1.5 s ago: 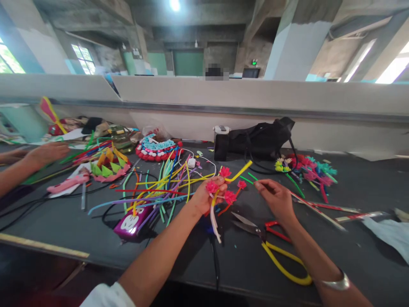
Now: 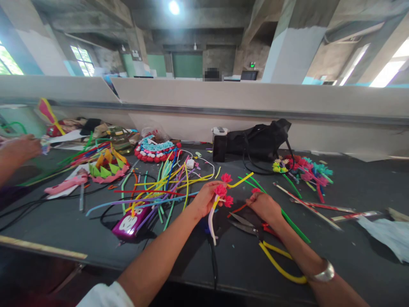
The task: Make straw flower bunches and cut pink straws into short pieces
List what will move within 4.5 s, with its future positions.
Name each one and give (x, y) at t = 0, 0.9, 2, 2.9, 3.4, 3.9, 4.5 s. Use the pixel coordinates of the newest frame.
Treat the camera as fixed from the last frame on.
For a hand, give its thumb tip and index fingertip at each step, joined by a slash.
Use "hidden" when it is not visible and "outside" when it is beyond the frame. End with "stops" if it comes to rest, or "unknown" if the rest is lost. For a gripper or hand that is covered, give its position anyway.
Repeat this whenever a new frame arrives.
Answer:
pink straw flower bunch with yellow and white stems: (221, 193) (222, 193) (230, 198) (240, 196) (235, 192) (232, 195) (229, 194)
left hand: (227, 187)/(226, 186) (227, 188)/(227, 187) (237, 193)/(234, 189) (248, 211)/(246, 193) (237, 194)/(238, 190) (238, 197)/(238, 193) (234, 190)/(230, 193)
right hand: (248, 200)/(251, 205) (250, 202)/(252, 206) (247, 193)/(248, 195) (250, 190)/(250, 191) (249, 191)/(248, 191) (245, 196)/(244, 196) (241, 199)/(240, 199)

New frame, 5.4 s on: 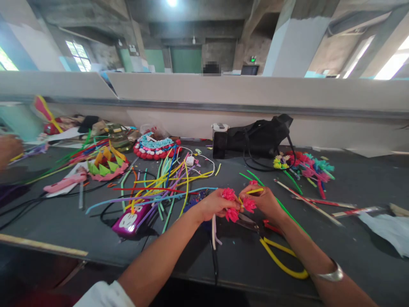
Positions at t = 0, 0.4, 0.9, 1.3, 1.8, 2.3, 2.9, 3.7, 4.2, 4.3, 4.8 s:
pink straw flower bunch with yellow and white stems: (236, 204) (234, 203) (229, 193) (235, 207) (230, 200) (230, 198) (230, 198) (229, 193) (232, 194) (235, 196) (237, 195)
left hand: (243, 208)/(242, 209) (237, 206)/(233, 207) (232, 192)/(231, 192) (237, 212)/(235, 211) (234, 199)/(230, 200) (235, 193)/(230, 196) (235, 193)/(230, 196) (231, 190)/(229, 191) (239, 190)/(235, 194) (242, 193)/(237, 200) (237, 187)/(235, 185)
right hand: (241, 196)/(241, 198) (242, 197)/(243, 201) (240, 195)/(243, 201) (239, 200)/(240, 204) (243, 197)/(243, 202) (241, 203)/(237, 202) (240, 207)/(233, 204) (239, 197)/(237, 201) (243, 192)/(243, 198) (243, 191)/(243, 197) (241, 191)/(246, 197)

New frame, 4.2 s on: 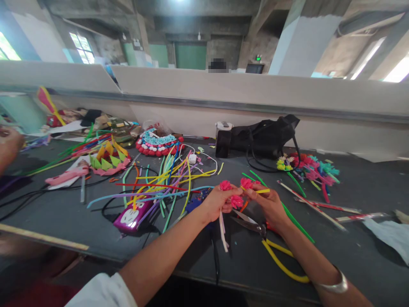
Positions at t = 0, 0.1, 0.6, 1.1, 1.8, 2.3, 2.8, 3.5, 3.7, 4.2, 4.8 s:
pink straw flower bunch with yellow and white stems: (236, 194) (238, 196) (241, 195) (241, 198) (233, 194) (226, 188) (226, 187) (227, 186) (228, 185) (231, 191) (232, 191)
scissors with yellow and red handles: (267, 237) (267, 237) (267, 237) (267, 237) (267, 237) (266, 237) (270, 239) (255, 209) (256, 209) (257, 211) (259, 218)
left hand: (244, 190)/(238, 194) (247, 193)/(240, 200) (241, 187)/(239, 185) (243, 193)/(239, 191) (234, 187)/(232, 188) (227, 180)/(224, 180) (225, 180)/(223, 179) unknown
right hand: (247, 192)/(246, 198) (247, 191)/(247, 197) (246, 191)/(250, 197) (244, 194)/(245, 197) (243, 196)/(242, 197) (283, 249)/(275, 230) (281, 250)/(278, 232) (256, 208)/(252, 194) (259, 206)/(252, 195) (260, 212)/(254, 197) (257, 211)/(249, 202)

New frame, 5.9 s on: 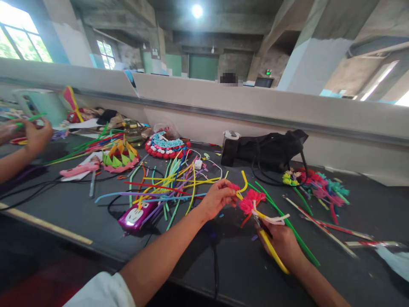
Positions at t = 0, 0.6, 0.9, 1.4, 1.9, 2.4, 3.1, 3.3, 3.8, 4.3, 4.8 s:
pink straw flower bunch with yellow and white stems: (247, 200) (243, 194) (241, 189) (233, 188) (234, 186) (235, 187) (235, 189) (235, 189) (237, 189) (236, 187) (225, 174)
scissors with yellow and red handles: (262, 233) (263, 224) (294, 212) (257, 222) (255, 218) (256, 219) (261, 220) stops
left hand: (237, 193)/(231, 189) (230, 187)/(226, 174) (231, 184)/(228, 177) (224, 182)/(224, 174) (226, 183)/(226, 173) (228, 183)/(226, 175) (228, 185)/(227, 176) (229, 186)/(227, 177) (229, 187)/(226, 178) (228, 187)/(226, 178) (216, 176)/(211, 169)
right hand: (260, 227)/(256, 223) (262, 219)/(262, 214) (281, 208)/(281, 205) (245, 222)/(243, 218) (243, 221)/(242, 219) (244, 222)/(243, 218) (246, 222)/(242, 227) (246, 221)/(243, 226) (250, 222)/(244, 229) (249, 224)/(243, 230) (249, 219)/(249, 214)

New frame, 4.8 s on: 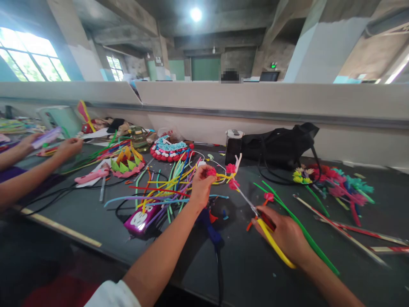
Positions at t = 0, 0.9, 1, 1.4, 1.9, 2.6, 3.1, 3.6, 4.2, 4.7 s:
pink straw flower bunch with yellow and white stems: (226, 175) (251, 206) (252, 210) (255, 211) (254, 212) (258, 209) (258, 214) stops
scissors with yellow and red handles: (262, 222) (276, 237) stops
left hand: (217, 178)/(211, 170) (245, 206)/(244, 192) (248, 209)/(247, 195) (252, 213)/(249, 203) (249, 213)/(253, 210) (258, 212)/(256, 206) (259, 212)/(258, 206) (256, 214)/(260, 209) (257, 213)/(260, 206) (260, 213)/(257, 204)
right hand: (254, 222)/(254, 216) (252, 215)/(254, 200) (252, 215)/(252, 204) (258, 213)/(254, 213) (258, 213)/(254, 215) (261, 212)/(257, 213) stops

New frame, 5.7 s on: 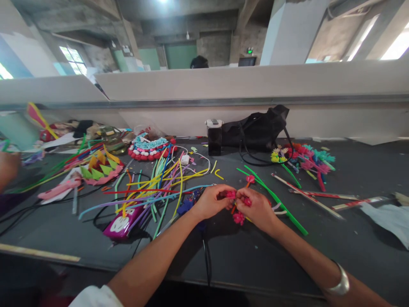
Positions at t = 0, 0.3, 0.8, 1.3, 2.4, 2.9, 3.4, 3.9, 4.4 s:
pink straw flower bunch with yellow and white stems: (238, 203) (238, 201) (237, 201) (234, 196) (232, 195) (231, 192) (239, 242) hidden hidden
left hand: (234, 202)/(237, 195) (233, 197)/(234, 187) (231, 198)/(235, 191) (231, 193)/(230, 186) (236, 196)/(233, 187) (231, 193)/(228, 186) (234, 249)/(225, 215) unknown
right hand: (239, 201)/(238, 203) (238, 198)/(235, 195) (238, 198)/(236, 199) (236, 196)/(235, 190) (237, 197)/(232, 199) (235, 197)/(233, 190) (259, 264)/(253, 265) unknown

